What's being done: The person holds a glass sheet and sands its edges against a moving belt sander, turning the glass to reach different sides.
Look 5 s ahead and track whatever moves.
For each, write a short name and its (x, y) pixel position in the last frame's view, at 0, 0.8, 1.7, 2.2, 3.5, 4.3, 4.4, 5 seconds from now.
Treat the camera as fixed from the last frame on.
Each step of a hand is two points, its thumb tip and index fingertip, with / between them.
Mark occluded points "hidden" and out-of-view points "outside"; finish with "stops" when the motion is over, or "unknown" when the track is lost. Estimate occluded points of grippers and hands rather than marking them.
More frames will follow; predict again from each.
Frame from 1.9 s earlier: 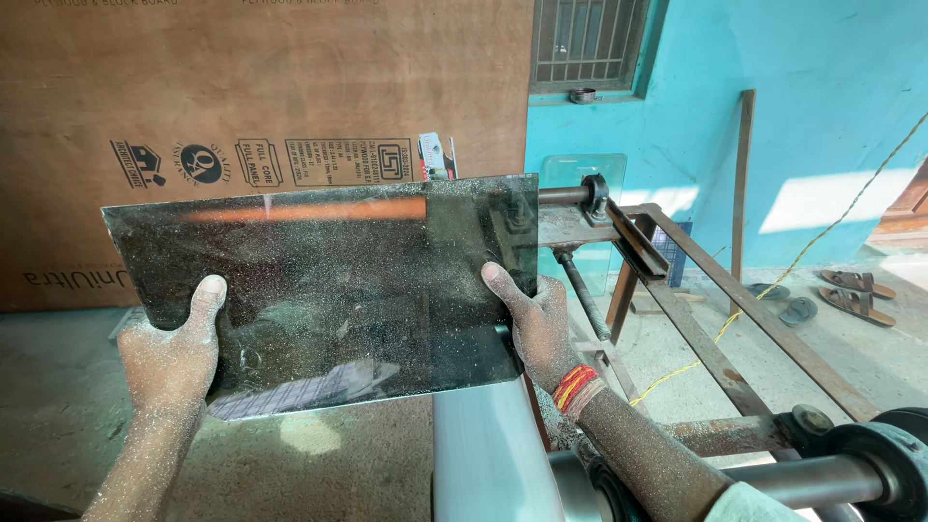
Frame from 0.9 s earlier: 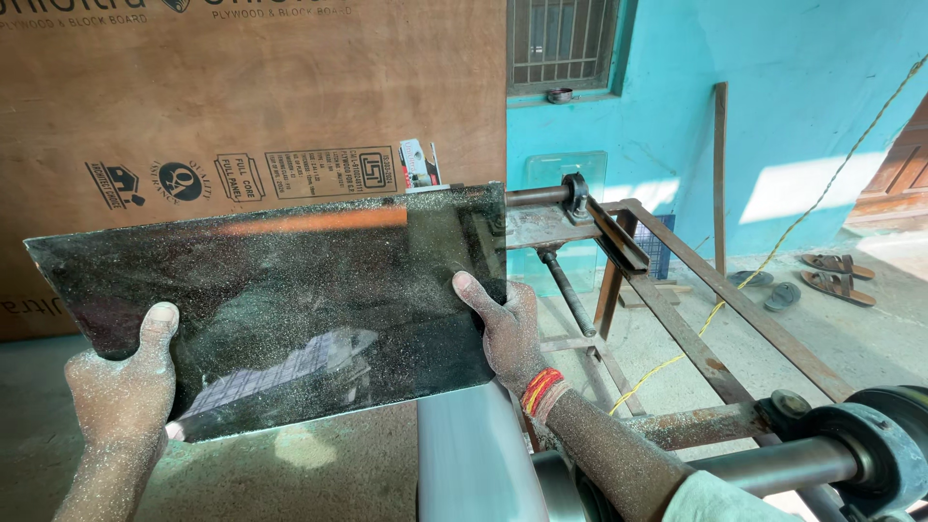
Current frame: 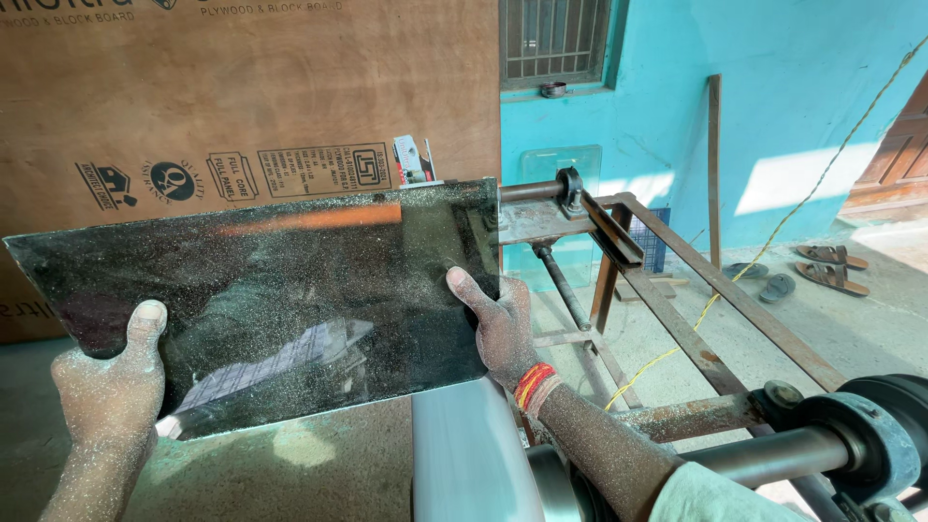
dark tinted glass sheet: (284, 310) (283, 309) (290, 310) (289, 311) (300, 305) (334, 303) (337, 300) (364, 297)
left hand: (160, 314)/(120, 344) (156, 315)/(107, 344) (166, 311)/(147, 338) (164, 312)/(147, 338) (177, 301)/(166, 322) (217, 294)/(206, 309) (220, 293)/(206, 307) (250, 290)/(241, 313)
right hand: (452, 276)/(447, 300) (457, 273)/(448, 293) (453, 272)/(445, 289) (450, 270)/(445, 288) (459, 262)/(454, 294) (492, 264)/(490, 300) (496, 261)/(498, 293) (515, 254)/(526, 280)

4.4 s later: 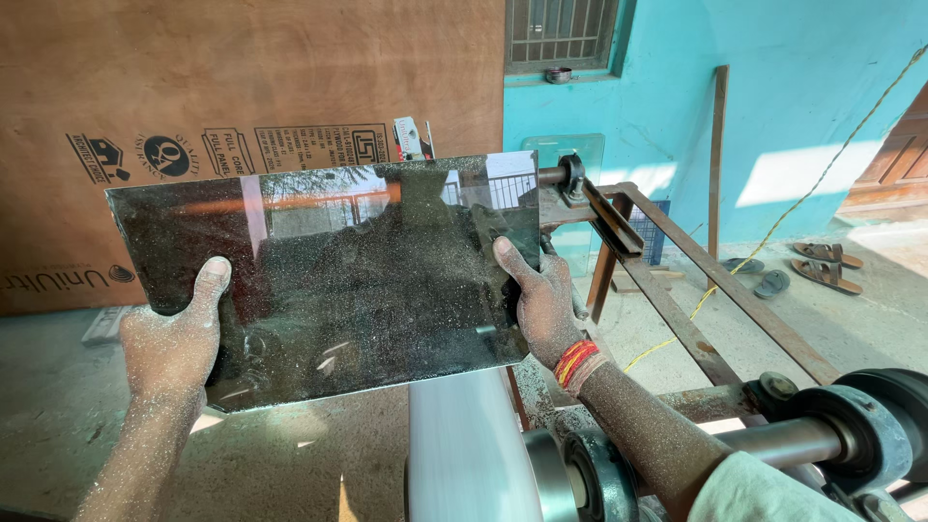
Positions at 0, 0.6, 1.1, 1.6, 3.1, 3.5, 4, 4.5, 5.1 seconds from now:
dark tinted glass sheet: (342, 281) (370, 279) (399, 274) (431, 274) (534, 265) (544, 261) (514, 258) (452, 263) (376, 274)
left hand: (225, 270)/(210, 283) (255, 268)/(245, 291) (287, 263)/(275, 296) (321, 256)/(305, 293) (429, 249)/(405, 291) (434, 247)/(406, 275) (397, 255)/(381, 276) (331, 265)/(308, 267) (252, 273)/(247, 304)
right hand: (505, 247)/(505, 280) (524, 240)/(533, 268) (543, 239)/(545, 280) (576, 238)/(580, 251) (671, 232)/(670, 270) (687, 233)/(667, 244) (671, 235)/(659, 248) (606, 232)/(587, 241) (532, 239)/(517, 260)

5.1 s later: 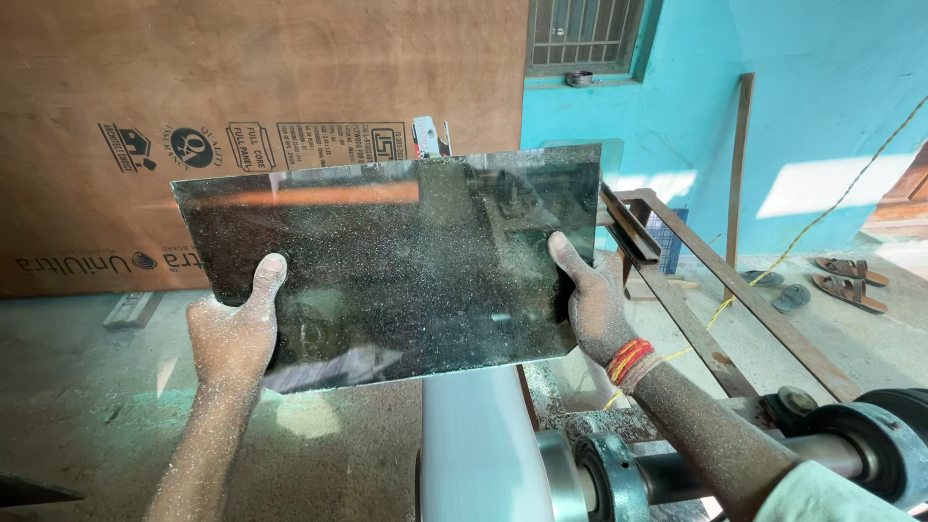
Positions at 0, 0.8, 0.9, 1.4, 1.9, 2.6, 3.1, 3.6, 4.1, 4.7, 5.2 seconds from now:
dark tinted glass sheet: (402, 270) (344, 279) (343, 280) (358, 284) (398, 276) (478, 271) (533, 270) (580, 264) (582, 263) (497, 264) (392, 272)
left hand: (282, 264)/(274, 294) (220, 269)/(209, 282) (216, 270)/(204, 284) (236, 264)/(226, 291) (283, 257)/(274, 293) (363, 251)/(358, 276) (422, 251)/(405, 284) (470, 243)/(449, 286) (466, 246)/(442, 277) (373, 262)/(348, 254) (260, 282)/(256, 297)
right hand: (559, 240)/(542, 261) (501, 246)/(495, 286) (496, 244)/(494, 288) (502, 244)/(503, 278) (540, 246)/(549, 275) (621, 248)/(619, 266) (670, 239)/(662, 278) (717, 239)/(713, 292) (721, 250)/(713, 276) (650, 238)/(630, 255) (548, 235)/(540, 271)

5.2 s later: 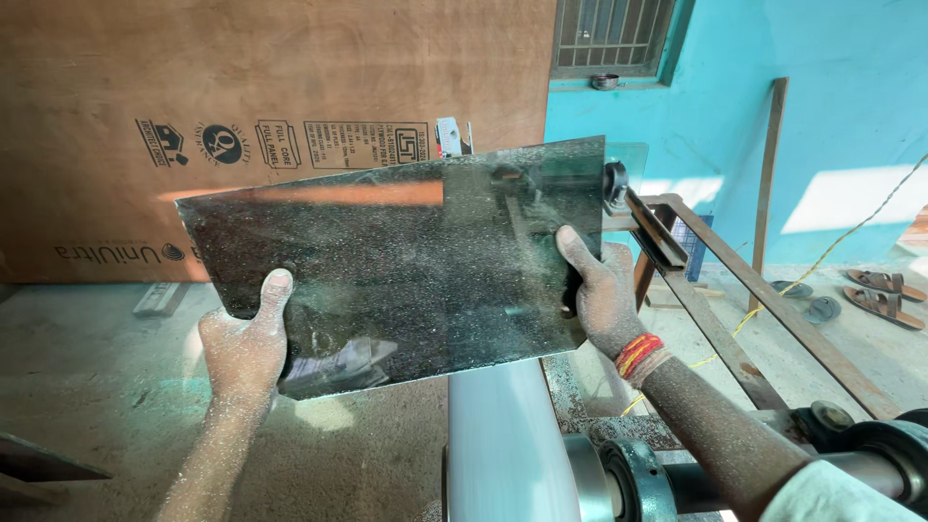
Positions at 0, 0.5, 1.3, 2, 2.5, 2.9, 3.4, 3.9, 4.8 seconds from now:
dark tinted glass sheet: (413, 271) (365, 285) (436, 276) (557, 274) (589, 268) (555, 268) (444, 278) (381, 283) (419, 277)
left hand: (287, 278)/(281, 292) (243, 286)/(240, 304) (325, 258)/(314, 286) (447, 253)/(432, 282) (471, 258)/(444, 267) (432, 261)/(408, 272) (320, 277)/(308, 281) (257, 274)/(248, 297) (304, 263)/(291, 309)
right hand: (570, 238)/(561, 274) (518, 247)/(514, 288) (580, 245)/(573, 280) (702, 243)/(692, 280) (748, 277)/(739, 248) (704, 264)/(703, 242) (598, 249)/(579, 265) (533, 250)/(518, 284) (560, 248)/(558, 288)

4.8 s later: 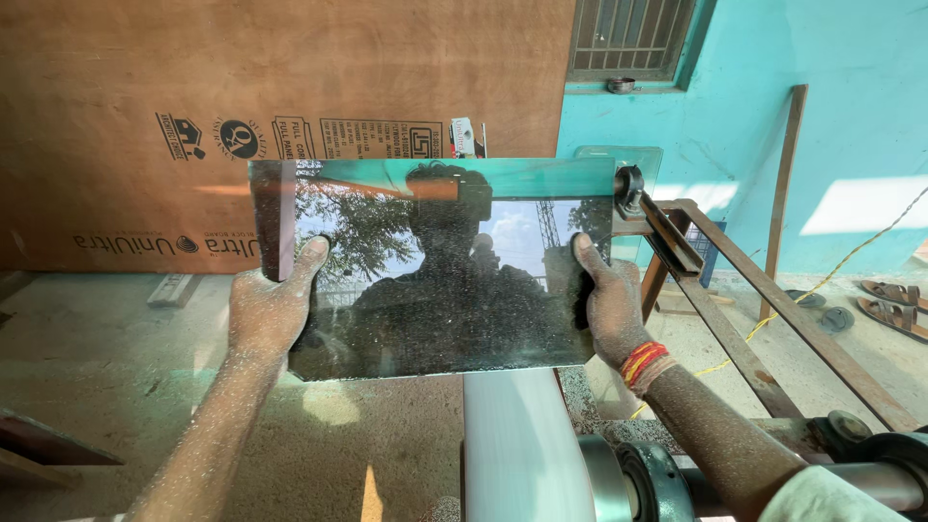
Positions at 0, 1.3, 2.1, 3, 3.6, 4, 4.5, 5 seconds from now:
dark tinted glass sheet: (436, 267) (594, 315) (523, 301) (474, 252) (457, 263) (445, 269) (433, 271) (429, 273)
left hand: (324, 249)/(309, 295) (454, 282)/(454, 294) (389, 272)/(392, 287) (359, 242)/(338, 239) (335, 256)/(312, 250) (317, 260)/(294, 259) (304, 259)/(268, 265) (296, 263)/(255, 270)
right hand: (580, 243)/(575, 282) (727, 292)/(731, 319) (656, 294)/(665, 315) (600, 262)/(605, 271) (588, 279)/(594, 287) (579, 284)/(577, 284) (575, 285)/(570, 289) (569, 280)/(562, 286)

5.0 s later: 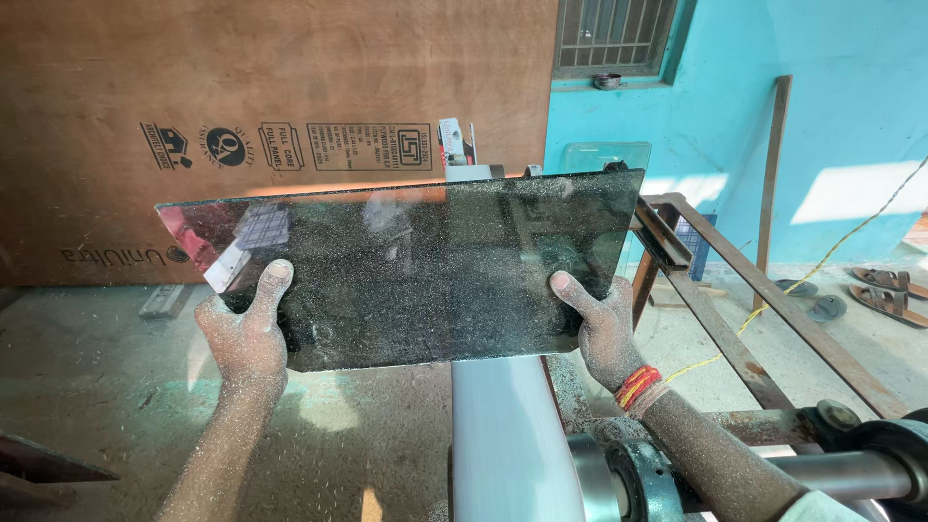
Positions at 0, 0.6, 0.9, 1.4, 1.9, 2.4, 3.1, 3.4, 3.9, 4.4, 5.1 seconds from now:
dark tinted glass sheet: (416, 274) (448, 270) (484, 268) (497, 273) (419, 274) (400, 274) (467, 270) (505, 266) (484, 261) (414, 269) (379, 266)
left hand: (282, 268)/(241, 277) (318, 263)/(271, 273) (357, 258)/(313, 259) (373, 264)/(355, 260) (284, 273)/(269, 274) (265, 270)/(222, 278) (336, 257)/(300, 261) (380, 252)/(360, 247) (364, 244)/(336, 245) (292, 252)/(283, 277) (262, 246)/(243, 256)
right hand: (556, 277)/(551, 283) (590, 277)/(583, 275) (626, 275)/(613, 262) (639, 275)/(631, 267) (562, 282)/(566, 263) (555, 274)/(558, 272) (612, 275)/(604, 263) (647, 274)/(636, 263) (628, 269)/(609, 267) (555, 259)/(548, 275) (530, 266)/(524, 286)

